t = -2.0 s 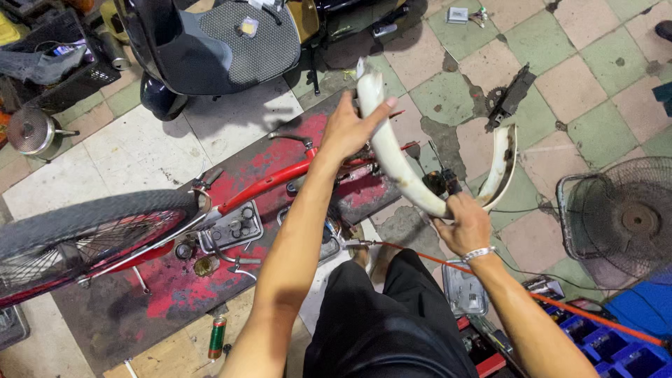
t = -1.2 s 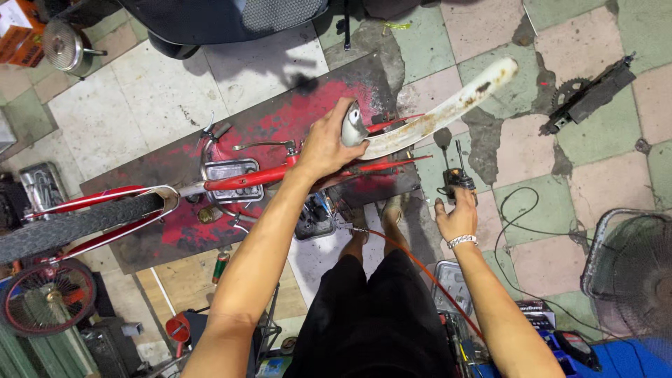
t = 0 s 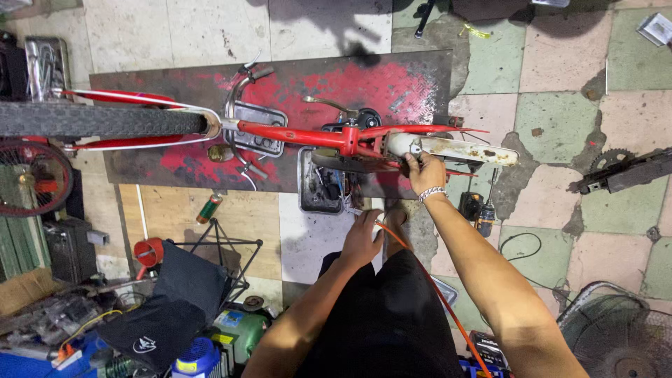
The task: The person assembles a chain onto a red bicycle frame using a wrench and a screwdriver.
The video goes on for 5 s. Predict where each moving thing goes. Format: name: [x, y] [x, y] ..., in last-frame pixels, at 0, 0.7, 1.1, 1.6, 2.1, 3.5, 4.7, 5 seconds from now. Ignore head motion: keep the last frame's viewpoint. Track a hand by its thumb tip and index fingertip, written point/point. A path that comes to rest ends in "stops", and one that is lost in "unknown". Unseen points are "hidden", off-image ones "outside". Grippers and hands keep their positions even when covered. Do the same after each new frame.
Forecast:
rusty white bicycle fender: [446, 149] [451, 150] [451, 152] [450, 161] [450, 155] [462, 148] [473, 153] [473, 153]
left hand: [382, 232]/[378, 210] [367, 255]/[362, 245] [363, 255]/[357, 246] [362, 255]/[353, 244] [359, 258]/[354, 251] [365, 258]/[360, 253] [303, 219]/[303, 216] [309, 199]/[311, 198]
right hand: [408, 157]/[415, 162] [383, 154]/[398, 158] [382, 152]/[395, 158] [382, 151]/[392, 148] [385, 150]/[394, 142] [386, 157]/[395, 141] [326, 240]/[328, 238] [321, 249]/[322, 246]

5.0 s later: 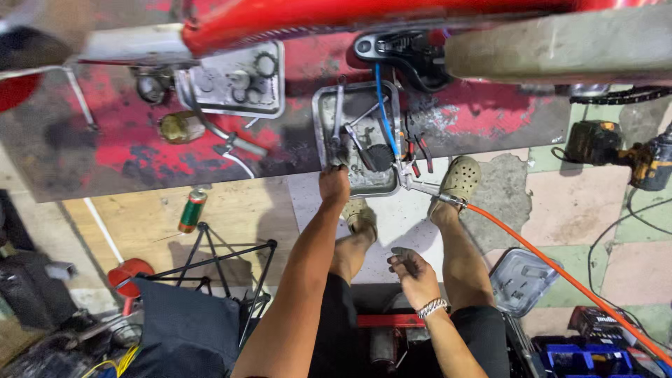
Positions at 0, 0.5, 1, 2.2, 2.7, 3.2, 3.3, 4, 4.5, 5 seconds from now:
left hand: [343, 175]/[345, 173] [383, 247]/[378, 231] outside [609, 234]/[613, 257] [584, 227]/[586, 252] [572, 241]/[575, 256] [574, 238]/[576, 256] [571, 247]/[573, 268] [582, 248]/[583, 273] [597, 250]/[588, 245]
right hand: [397, 262]/[394, 255] [416, 273]/[416, 257] outside/[641, 334] [604, 29]/[610, 12] [582, 33]/[572, 20] [618, 18]/outside [635, 7]/outside outside outside outside

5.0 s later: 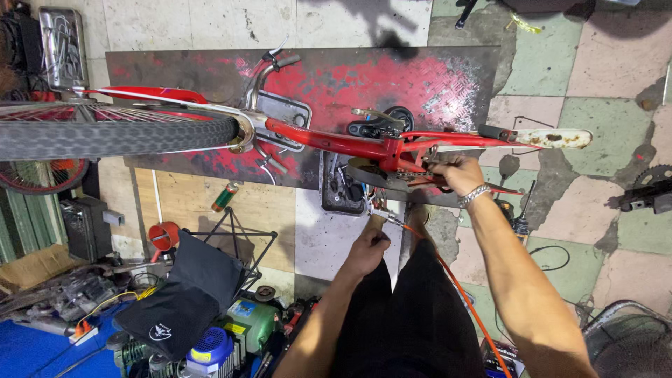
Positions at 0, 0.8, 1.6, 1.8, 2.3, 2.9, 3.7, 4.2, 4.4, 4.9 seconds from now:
rusty white bicycle fender: [522, 138] [516, 157] [523, 159] [524, 159] [527, 157] stops
left hand: [387, 241]/[388, 240] [420, 147]/[422, 144] [417, 160]/[424, 156] [419, 159]/[423, 157] [419, 155]/[422, 151] [419, 154]/[421, 152] [420, 154]/[413, 159] [421, 149]/[418, 151] [418, 150]/[414, 154] [415, 150]/[410, 154]
right hand: [434, 167]/[434, 163] [441, 162]/[434, 160] [430, 160]/[421, 161] [428, 162]/[421, 160] [425, 162]/[418, 160] [429, 159]/[420, 164] [429, 160]/[422, 157] stops

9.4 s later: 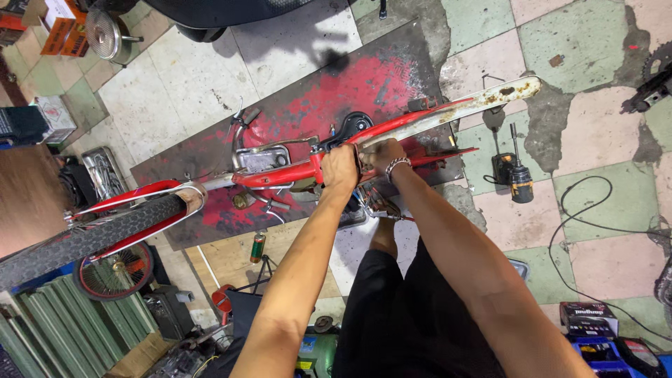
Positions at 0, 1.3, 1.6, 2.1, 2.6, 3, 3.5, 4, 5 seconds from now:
left hand: [348, 154]/[349, 156] [345, 157]/[345, 160] [344, 157]/[344, 158] [350, 164]/[348, 153] stops

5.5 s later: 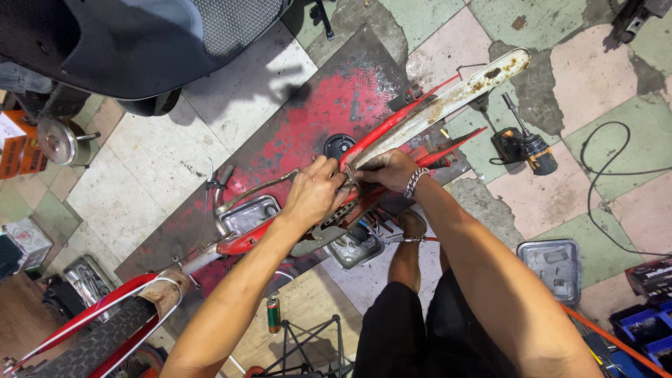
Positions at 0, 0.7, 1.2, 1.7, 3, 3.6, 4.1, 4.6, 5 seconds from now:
rusty white bicycle fender: [437, 109] [435, 109] [434, 109] [437, 108] [435, 105] [438, 106] [440, 101] [442, 98] [445, 97]

